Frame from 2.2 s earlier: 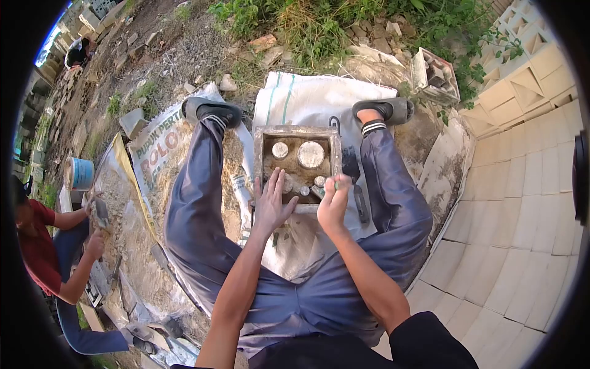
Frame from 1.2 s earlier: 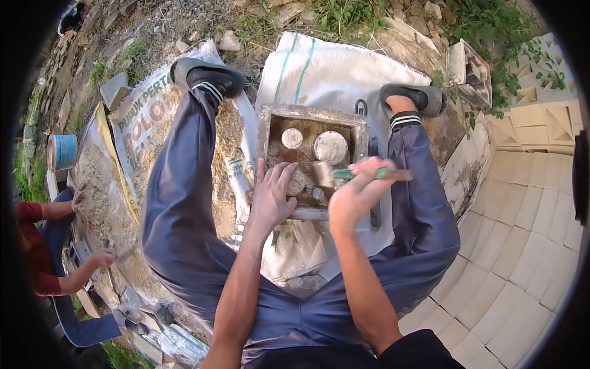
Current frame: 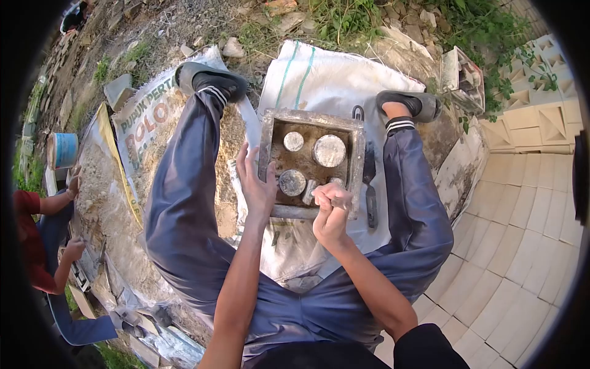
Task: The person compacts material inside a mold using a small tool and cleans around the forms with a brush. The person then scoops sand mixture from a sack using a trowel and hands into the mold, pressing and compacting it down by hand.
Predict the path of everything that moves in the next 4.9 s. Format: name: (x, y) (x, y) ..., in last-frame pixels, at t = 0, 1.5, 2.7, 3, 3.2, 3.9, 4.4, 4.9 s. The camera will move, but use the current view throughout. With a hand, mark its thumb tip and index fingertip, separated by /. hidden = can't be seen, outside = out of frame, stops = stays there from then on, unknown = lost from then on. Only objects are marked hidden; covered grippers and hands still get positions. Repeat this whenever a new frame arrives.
small hammer with green handle: (323, 195) (379, 176) (331, 181) (331, 191) (333, 193) (333, 182) (343, 177) (344, 177)
right hand: (321, 194)/(322, 193) (423, 152)/(418, 148) (325, 178)/(322, 175) (358, 173)/(340, 174) (369, 180)/(346, 191) (350, 171)/(342, 171) (364, 161)/(357, 168) (364, 162)/(355, 166)

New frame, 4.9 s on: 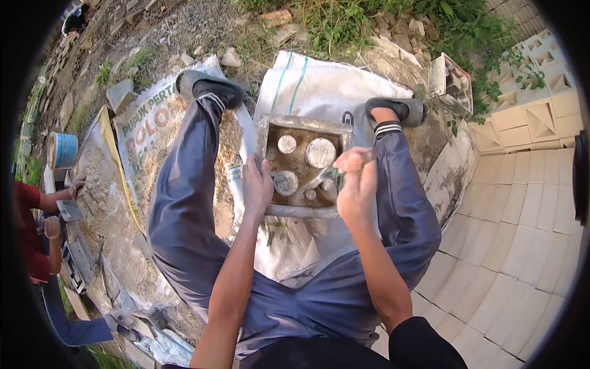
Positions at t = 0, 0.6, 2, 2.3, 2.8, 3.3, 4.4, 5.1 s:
small hammer with green handle: (332, 172) (335, 173) (371, 194) (375, 191) (368, 184) (367, 198) (340, 203) (318, 209)
left hand: (264, 162)/(254, 154) (264, 161)/(254, 154) (327, 193)/(332, 179) (318, 194)/(317, 183) (320, 191)/(318, 178) (316, 201)/(316, 187) (260, 156)/(261, 160) (259, 156)/(263, 161)
right hand: (349, 157)/(342, 162) (352, 158)/(347, 159) (384, 188)/(371, 187) (391, 183)/(379, 183) (375, 177)/(365, 178) (384, 188)/(369, 196) (372, 201)/(356, 216) (352, 199)/(339, 220)

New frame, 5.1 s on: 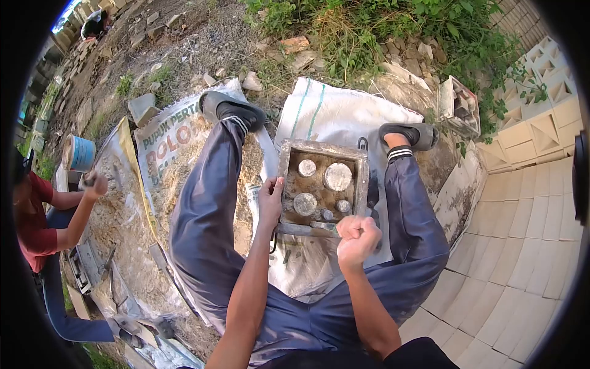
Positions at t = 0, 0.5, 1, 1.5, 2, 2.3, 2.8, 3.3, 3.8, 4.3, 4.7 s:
small hammer with green handle: (337, 227) (352, 226) (362, 227) (347, 231) (327, 224) (354, 186) (334, 162) (329, 169) (332, 162) (330, 161) (339, 162)
left hand: (281, 178)/(283, 183) (281, 177)/(278, 175) stops
right hand: (368, 217)/(357, 237) (385, 216)/(373, 233) (393, 213)/(381, 232) (367, 216)/(363, 246) (335, 201)/(335, 230) (403, 145)/(392, 181) (346, 150)/(346, 153) (334, 155)/(333, 157) (333, 150)/(333, 148) (335, 143)/(334, 146) (348, 149)/(343, 151)

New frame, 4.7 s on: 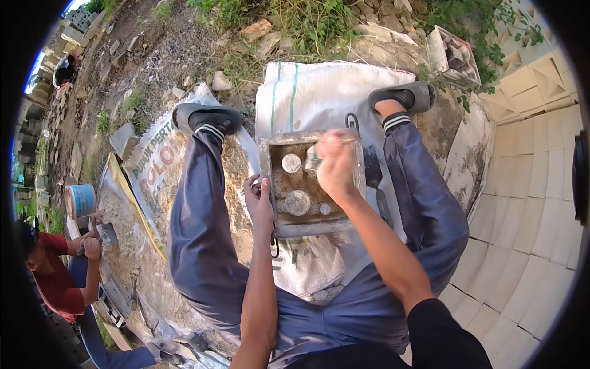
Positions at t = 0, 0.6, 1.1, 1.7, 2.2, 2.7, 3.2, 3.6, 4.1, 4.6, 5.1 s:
small hammer with green handle: (319, 154) (309, 159) (312, 161) (314, 153) (310, 159) (314, 163) (317, 159) (317, 153) (316, 172) (323, 193) (313, 180)
left hand: (264, 182)/(259, 177) (265, 178)/(259, 173) (265, 179)/(259, 175) (265, 180)/(259, 175) (271, 180)/(257, 172) (273, 182)/(264, 174) (285, 187)/(279, 177) (282, 183)/(284, 175) (289, 188)/(288, 183) (289, 185)/(284, 182) (254, 180)/(259, 174)
right hand: (326, 138)/(322, 140) (311, 145)/(309, 145) (318, 142)/(316, 145) (311, 136)/(311, 138) (304, 148)/(306, 147) (311, 154)/(313, 155) (326, 141)/(322, 152) (321, 136)/(317, 147) (313, 155)/(316, 166) (312, 187)/(316, 191) (321, 149)/(317, 153)

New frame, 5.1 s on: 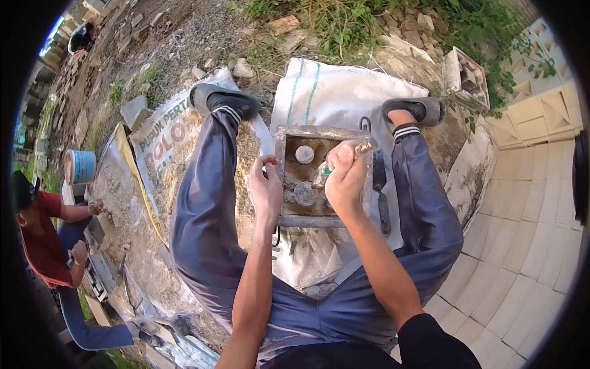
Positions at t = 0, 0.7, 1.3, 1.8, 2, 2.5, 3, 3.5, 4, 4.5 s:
small hammer with green handle: (330, 170) (316, 165) (322, 161) (325, 162) (339, 134) (318, 121) (322, 126) (354, 128) (347, 130) (325, 121)
left hand: (269, 164)/(274, 159) (274, 164)/(275, 160) (274, 165)/(273, 159) (274, 163)/(273, 155) (276, 163)/(272, 157) (309, 163)/(294, 146) (310, 163)/(292, 151) (310, 164)/(293, 152) (308, 165)/(292, 155) (284, 167)/(279, 159)
right hand: (342, 141)/(337, 145) (310, 159)/(314, 164) (321, 154)/(321, 161) (319, 157)/(320, 159) (343, 122)/(339, 127) (333, 103)/(331, 107) (331, 113)/(330, 117) (368, 106)/(362, 115) (354, 114)/(353, 121) (321, 105)/(321, 109)

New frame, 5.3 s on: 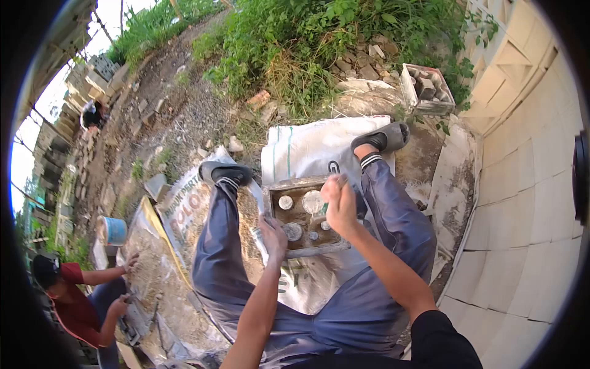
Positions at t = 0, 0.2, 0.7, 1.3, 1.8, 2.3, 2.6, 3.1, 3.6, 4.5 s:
small hammer with green handle: (327, 201) (319, 203) (320, 210) (330, 226) (332, 221) (329, 215) (334, 220) (333, 216) (341, 226) (333, 186)
left hand: (271, 219)/(262, 213) (280, 233)/(266, 218) (297, 250)/(288, 247) (315, 250)/(310, 241) (320, 237)/(323, 220) (319, 237)/(315, 223) stops
right hand: (329, 182)/(327, 184) (313, 200)/(315, 195) (316, 206)/(317, 200) (337, 200)/(334, 202) (333, 199)/(336, 202) (327, 197)/(328, 216) (329, 203)/(330, 220) (328, 196)/(332, 213) (348, 204)/(342, 224) (325, 170)/(328, 186)

